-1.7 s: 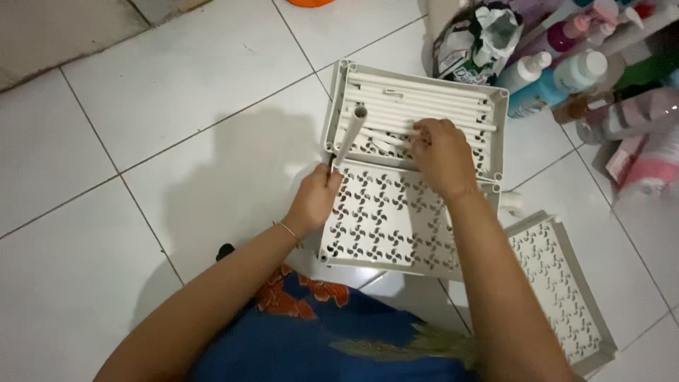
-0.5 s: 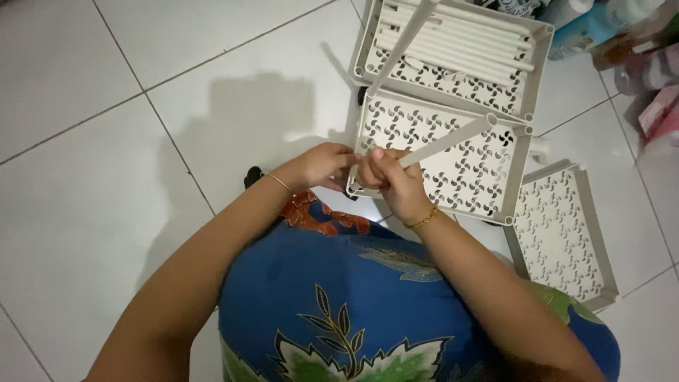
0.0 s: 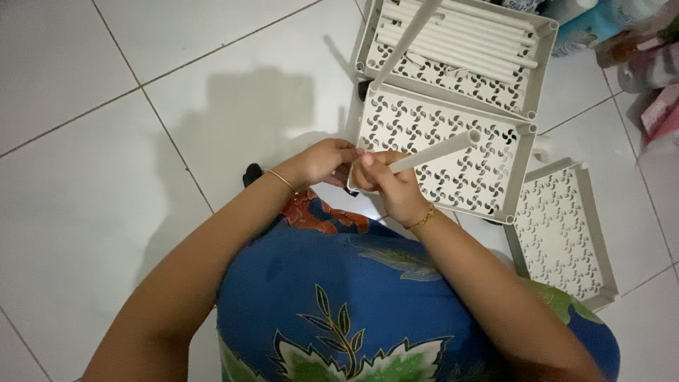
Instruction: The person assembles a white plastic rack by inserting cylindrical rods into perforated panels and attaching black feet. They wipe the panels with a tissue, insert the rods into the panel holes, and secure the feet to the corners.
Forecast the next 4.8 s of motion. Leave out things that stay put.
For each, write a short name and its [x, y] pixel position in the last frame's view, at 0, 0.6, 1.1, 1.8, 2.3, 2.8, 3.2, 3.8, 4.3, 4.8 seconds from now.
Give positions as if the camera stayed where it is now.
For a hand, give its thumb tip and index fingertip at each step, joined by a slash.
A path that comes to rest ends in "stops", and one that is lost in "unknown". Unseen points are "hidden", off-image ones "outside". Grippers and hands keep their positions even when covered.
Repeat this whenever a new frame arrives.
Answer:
white perforated tray with black feet: [446, 155] [447, 153] [427, 157] [494, 172] [398, 143] [390, 152] [389, 151] [378, 163] [380, 161] [380, 150]
white plastic rod: [424, 156] [364, 203] [337, 188] [301, 176] stops
white plastic rod: hidden hidden hidden hidden [481, 64] outside [654, 128] [578, 111] [569, 123] [618, 90]
left hand: [358, 148]/[362, 161] [361, 147]/[353, 165] [341, 155]/[344, 153] [599, 44]/outside [474, 120]/[483, 98] [483, 135]/[483, 125] [487, 131]/[477, 126] [455, 136]/[446, 140] [457, 133]/[447, 135] [475, 115]/[458, 115]
right hand: [364, 157]/[377, 187] [333, 185]/[345, 199] [341, 195]/[336, 180] [493, 95]/[513, 66] [492, 88]/[501, 73] [556, 100]/[545, 114] [530, 107]/[528, 134] [503, 106]/[494, 125] [503, 107]/[498, 120] [524, 72]/[524, 45]

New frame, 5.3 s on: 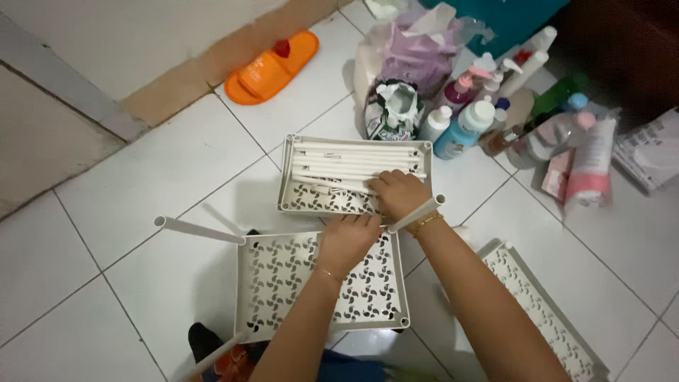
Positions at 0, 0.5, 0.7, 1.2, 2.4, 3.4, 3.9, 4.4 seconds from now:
white perforated tray with black feet: [316, 283] [317, 286] [318, 283] [310, 268] [312, 282] [329, 295] stops
white perforated tray of rods: [353, 176] [353, 176] [353, 176] [353, 176] [353, 176] [356, 183] [359, 177] [371, 168]
empty white perforated tray: hidden hidden hidden hidden hidden hidden [281, 180] [352, 215]
white plastic rod: [339, 184] [514, 207] [507, 292] [479, 339] [430, 328] [451, 361] stops
left hand: [377, 226]/[370, 225] [375, 247]/[358, 241] [391, 328]/[385, 266] [363, 293]/[384, 262] [372, 305]/[389, 266] [363, 290]/[370, 244] [344, 221]/[338, 216] [329, 209]/[332, 203]
right hand: [380, 197]/[374, 183] [446, 220]/[448, 209] [431, 268]/[433, 262] [428, 271]/[408, 306] [392, 290]/[397, 312] [425, 201]/[432, 193] [441, 199]/[440, 199] [453, 191]/[447, 178]

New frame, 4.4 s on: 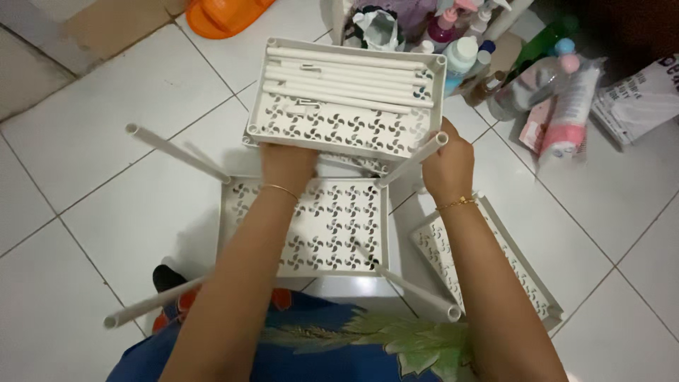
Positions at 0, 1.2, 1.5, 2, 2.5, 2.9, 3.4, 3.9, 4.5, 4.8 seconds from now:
white perforated tray of rods: [348, 101] outside outside outside [675, 301] [541, 268] [500, 271] [503, 295] stops
empty white perforated tray: [329, 159] [506, 12] outside [664, 379] [568, 221] [590, 206] [631, 218] hidden outside [149, 340]
left hand: [305, 151]/[309, 146] [478, 151]/[508, 153] [621, 271]/[644, 267] [557, 371]/[574, 367] [513, 258]/[529, 246] [529, 245]/[552, 237] [557, 254]/[573, 250] outside outside [119, 347]/[130, 310]
right hand: [436, 136]/[431, 121] outside outside outside outside [574, 333]/[596, 317] [538, 330]/[554, 318] outside outside [278, 350]/[238, 353]

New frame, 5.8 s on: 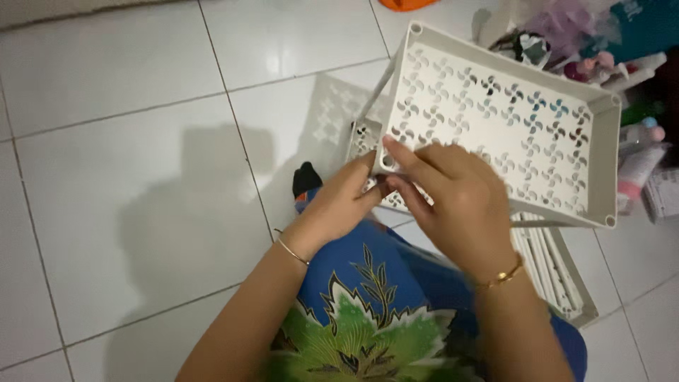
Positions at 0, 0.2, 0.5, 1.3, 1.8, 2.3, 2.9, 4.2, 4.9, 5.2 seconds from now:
white perforated tray with black feet: [364, 141] [364, 141] [364, 141] [364, 141] [364, 141] [505, 214] [543, 261] [562, 219] stops
empty white perforated tray: [499, 125] [502, 126] [516, 133] [527, 131] [477, 141] [507, 132] [498, 127] [520, 115] [518, 138] [522, 138]
white plastic rod: [536, 224] [536, 224] [536, 224] [522, 242] [494, 263] [488, 267] [490, 238] [533, 218] hidden hidden
left hand: [392, 182]/[386, 148] [395, 198]/[397, 147] [395, 190]/[408, 154] [458, 207]/[484, 149] [593, 234]/[584, 173] [558, 247]/[588, 197] [589, 179]/[550, 146] [563, 177]/[542, 142] [608, 255]/[663, 205] [599, 254]/[668, 207]
right hand: [396, 183]/[396, 140] [403, 174]/[389, 138] [410, 172]/[394, 136] [526, 257]/[553, 226] [482, 238]/[492, 219] [466, 246]/[470, 227] [467, 241]/[471, 203] [498, 222]/[508, 205] [524, 228]/[566, 193] [499, 239]/[535, 201]

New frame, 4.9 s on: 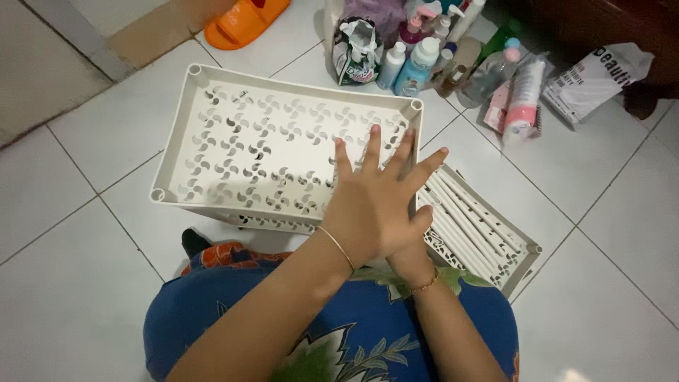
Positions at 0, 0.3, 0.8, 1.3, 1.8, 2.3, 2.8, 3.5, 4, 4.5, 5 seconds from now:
empty white perforated tray: [289, 146] [291, 145] [277, 173] [286, 177] [295, 181] [295, 181] [279, 181] [273, 184] [283, 182] [285, 172] [314, 149]
white plastic rod: hidden hidden hidden hidden hidden [431, 214] [511, 202] [575, 194] [497, 209] [498, 178] [549, 129]
left hand: [427, 213]/[444, 148] [422, 214]/[445, 149] [364, 174]/[319, 89] [257, 171]/[201, 105] [301, 190]/[265, 120] [460, 230]/[469, 176] [386, 259]/[397, 176] [361, 227]/[397, 199] [378, 229]/[408, 189] [386, 225]/[415, 177] [404, 193]/[440, 153]
right hand: [363, 215]/[392, 164] [358, 231]/[376, 181] [444, 197]/[445, 170] [349, 167]/[402, 105] [435, 170]/[438, 133] [439, 247]/[446, 241] [500, 200]/[494, 208] [462, 231]/[464, 252] [434, 222]/[438, 245] [445, 186]/[429, 191] [449, 251]/[455, 243]

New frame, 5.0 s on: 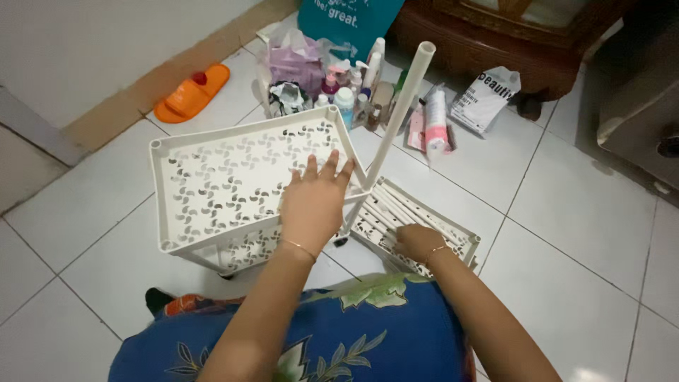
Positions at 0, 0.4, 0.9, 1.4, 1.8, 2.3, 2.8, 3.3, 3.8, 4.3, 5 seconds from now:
white perforated tray with black feet: [255, 249] [255, 249] [255, 249] [255, 249] [255, 249] [255, 249] [255, 249] [255, 249] [255, 249] [264, 227] [256, 261]
empty white perforated tray: [255, 178] [259, 182] [259, 182] [272, 178] [278, 175] [264, 159] [244, 164] [244, 164] [244, 164] [212, 169] [217, 167]
white plastic rod: [397, 117] [397, 117] [397, 117] [397, 117] [397, 117] [397, 117] [397, 117] [397, 117] [397, 117] [336, 123] [111, 213]
white plastic rod: [387, 218] [387, 215] [457, 222] [183, 161] [161, 174] [170, 169] [83, 185] hidden hidden hidden hidden
white plastic rod: hidden hidden hidden hidden hidden hidden hidden [386, 216] [404, 211] [409, 183] [424, 136]
left hand: [328, 196]/[349, 161] [312, 226]/[294, 152] [206, 259]/[122, 213] [223, 258]/[150, 217] [226, 255]/[152, 217] [220, 254]/[148, 224] [301, 294]/[283, 266] [378, 243]/[383, 244] [407, 185]/[421, 171] [363, 168]/[333, 132] [199, 248]/[192, 232]
right hand: [395, 250]/[399, 243] [398, 239]/[400, 230] [427, 233]/[433, 245] [142, 202]/[187, 230] [138, 221]/[166, 239] [139, 213]/[146, 245] [272, 233]/[268, 213] [401, 243]/[400, 236] [413, 227]/[405, 224] [409, 208]/[401, 211] [360, 179]/[357, 209]

